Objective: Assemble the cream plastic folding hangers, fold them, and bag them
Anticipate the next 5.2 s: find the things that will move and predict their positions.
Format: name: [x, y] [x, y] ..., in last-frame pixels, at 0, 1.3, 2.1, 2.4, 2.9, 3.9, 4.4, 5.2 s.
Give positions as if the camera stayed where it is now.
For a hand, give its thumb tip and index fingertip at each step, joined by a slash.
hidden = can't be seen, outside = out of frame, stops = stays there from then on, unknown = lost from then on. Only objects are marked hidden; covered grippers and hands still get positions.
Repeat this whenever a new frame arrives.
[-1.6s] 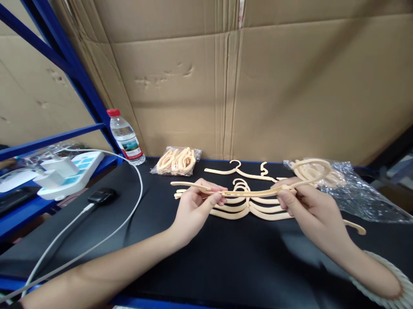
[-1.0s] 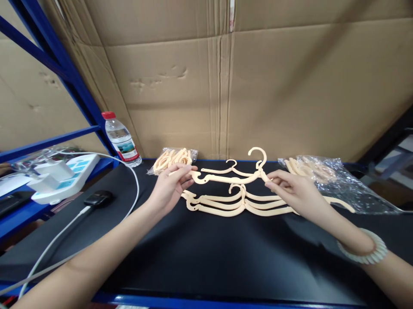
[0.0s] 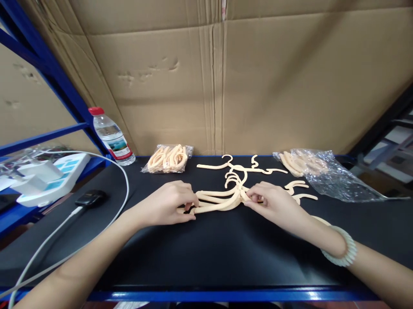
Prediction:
cream folding hanger: [240, 194] [242, 202] [242, 198] stops
left hand: [195, 213]/[197, 210] [203, 207]/[207, 204] [193, 181]/[197, 183] [189, 174]/[191, 178] [189, 176]/[192, 179] [191, 176]/[195, 180] [194, 181]/[196, 182] [193, 182]/[195, 185]
right hand: [247, 199]/[252, 204] [264, 210]/[250, 191] [262, 190]/[265, 195] [265, 181]/[266, 184] [281, 167]/[285, 168] [290, 163]/[304, 165] [289, 168]/[299, 168] [288, 163]/[301, 166]

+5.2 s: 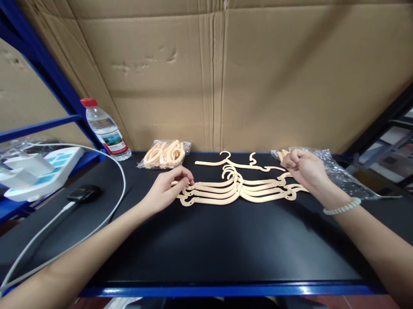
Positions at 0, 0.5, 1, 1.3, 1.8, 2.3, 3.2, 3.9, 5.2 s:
cream folding hanger: [226, 160] [226, 160] [226, 160] [226, 160] [226, 160] [226, 160] hidden [228, 163] [271, 173]
small cream hanger end piece: [252, 159] [252, 159] [252, 159] [252, 159] [252, 158] [253, 156] [193, 169] [185, 167] [182, 182]
left hand: [190, 179]/[192, 182] [191, 180]/[193, 184] [193, 181]/[195, 185] [192, 181]/[194, 185] [193, 181]/[195, 185] [192, 182]/[195, 187] [207, 186]/[204, 185] [193, 174]/[190, 174] [205, 190]/[201, 187]
right hand: [286, 160]/[298, 164] [286, 162]/[298, 165] [284, 157]/[294, 160] [273, 149]/[279, 152] [245, 160]/[253, 160] [250, 156]/[253, 159] [194, 176]/[195, 174] [228, 162]/[231, 163] [266, 177]/[261, 182]

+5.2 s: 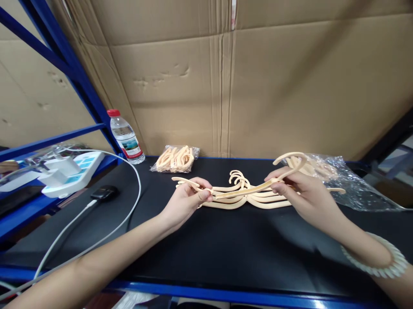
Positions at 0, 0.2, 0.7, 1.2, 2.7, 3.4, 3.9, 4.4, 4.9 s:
cream folding hanger: [279, 179] [280, 178] [279, 183] [275, 186] [280, 192] [276, 188] [275, 185] [277, 180] [271, 179]
small cream hanger end piece: [192, 185] [195, 184] [195, 183] [197, 187] [186, 192] [188, 197] [189, 201] [194, 201] [195, 192]
left hand: [214, 192]/[210, 190] [212, 192]/[209, 196] [211, 196]/[208, 199] [212, 206]/[208, 205] [213, 199]/[207, 200] [215, 202]/[210, 204] [216, 205]/[216, 206] [219, 210]/[219, 209] [221, 202]/[219, 207]
right hand: [273, 182]/[269, 186] [276, 181]/[271, 184] [274, 185]/[267, 187] [270, 188]/[265, 191] [269, 197]/[264, 193] [270, 191]/[266, 195] [267, 186]/[272, 200] [267, 183]/[273, 184] [249, 200]/[247, 187]

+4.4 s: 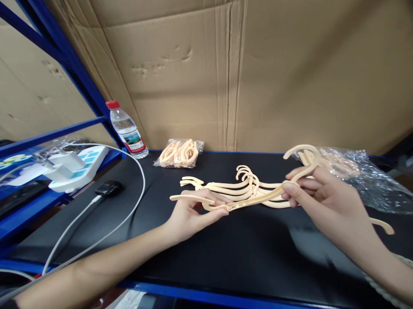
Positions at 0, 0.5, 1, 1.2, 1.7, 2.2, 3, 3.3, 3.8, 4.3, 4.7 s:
cream folding hanger: [256, 198] [256, 198] [256, 198] [256, 198] [256, 198] [256, 198] [256, 198] [259, 210] [257, 188] [251, 177] [250, 175]
cream folding hanger: [296, 179] [288, 177] [300, 182] [300, 180] [274, 169] [273, 194] [257, 207] [254, 204] [254, 188] [250, 179] [249, 178]
small cream hanger end piece: [199, 201] [200, 191] [203, 211] [202, 208] [188, 177] [193, 182] [182, 200] [177, 208] [187, 191] [190, 180] [193, 181]
stack of cream hangers: [254, 187] [254, 187] [254, 187] [254, 187] [254, 187] [254, 187] [254, 187] [252, 188] [253, 176] [251, 168] [250, 169]
left hand: [227, 211]/[227, 210] [228, 202]/[226, 207] [234, 214]/[231, 215] [234, 211]/[230, 213] [218, 189]/[211, 192] [184, 179]/[181, 179] [200, 211]/[200, 213] [222, 209]/[222, 195] [238, 193]/[234, 174] [236, 182]/[233, 166] [237, 194]/[238, 172]
right hand: [283, 183]/[289, 184] [260, 200]/[258, 186] [267, 194]/[264, 194] [268, 193]/[264, 194] [279, 185]/[276, 162] [289, 202]/[283, 199] [282, 209]/[280, 202] [282, 208]/[278, 180] [279, 193]/[273, 173] [273, 185]/[268, 167] [319, 158]/[313, 146]

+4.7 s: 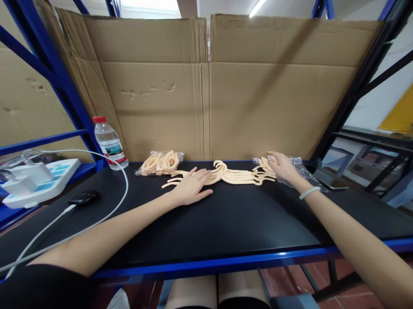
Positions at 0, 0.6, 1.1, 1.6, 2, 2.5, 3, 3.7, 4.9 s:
cream folding hanger: [222, 179] [222, 179] [222, 179] [222, 179] [222, 179] [222, 179] [222, 179] [221, 181] [236, 179]
small cream hanger end piece: [171, 185] [171, 185] [171, 185] [171, 185] [171, 185] [171, 185] [171, 185] [166, 190] [182, 175]
left hand: [211, 191]/[212, 175] [205, 199]/[211, 191] [202, 201]/[207, 194] [204, 206]/[208, 203] [204, 208]/[211, 205] [202, 201]/[206, 196] [195, 189]/[200, 180] [195, 189]/[199, 189] [204, 190]/[207, 189]
right hand: [267, 161]/[264, 154] [278, 161]/[275, 158] [246, 184]/[244, 180] [240, 197]/[241, 198] [237, 203]/[237, 203] [238, 200]/[239, 204] [246, 185]/[243, 182] [247, 188]/[245, 188] [261, 165]/[274, 158]

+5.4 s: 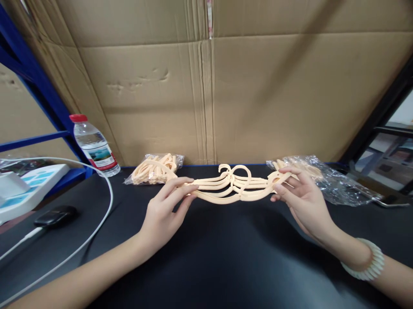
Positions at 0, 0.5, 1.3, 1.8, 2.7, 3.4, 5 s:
cream folding hanger: [239, 197] [231, 190] [236, 222] [225, 230] [220, 246] [214, 240] [215, 239]
small cream hanger end piece: [163, 168] [185, 193] [197, 197] [212, 210] [208, 222] stops
left hand: [191, 195]/[200, 190] [193, 195]/[182, 184] [205, 201]/[199, 198] [217, 217]/[216, 207] [220, 214]/[217, 218] [214, 212]/[210, 212] [198, 220]/[207, 209]
right hand: [275, 184]/[280, 173] [268, 190]/[278, 183] [264, 190]/[262, 177] [226, 228]/[225, 233] [218, 249]/[219, 249] [230, 228]/[225, 230] [341, 174]/[355, 169]

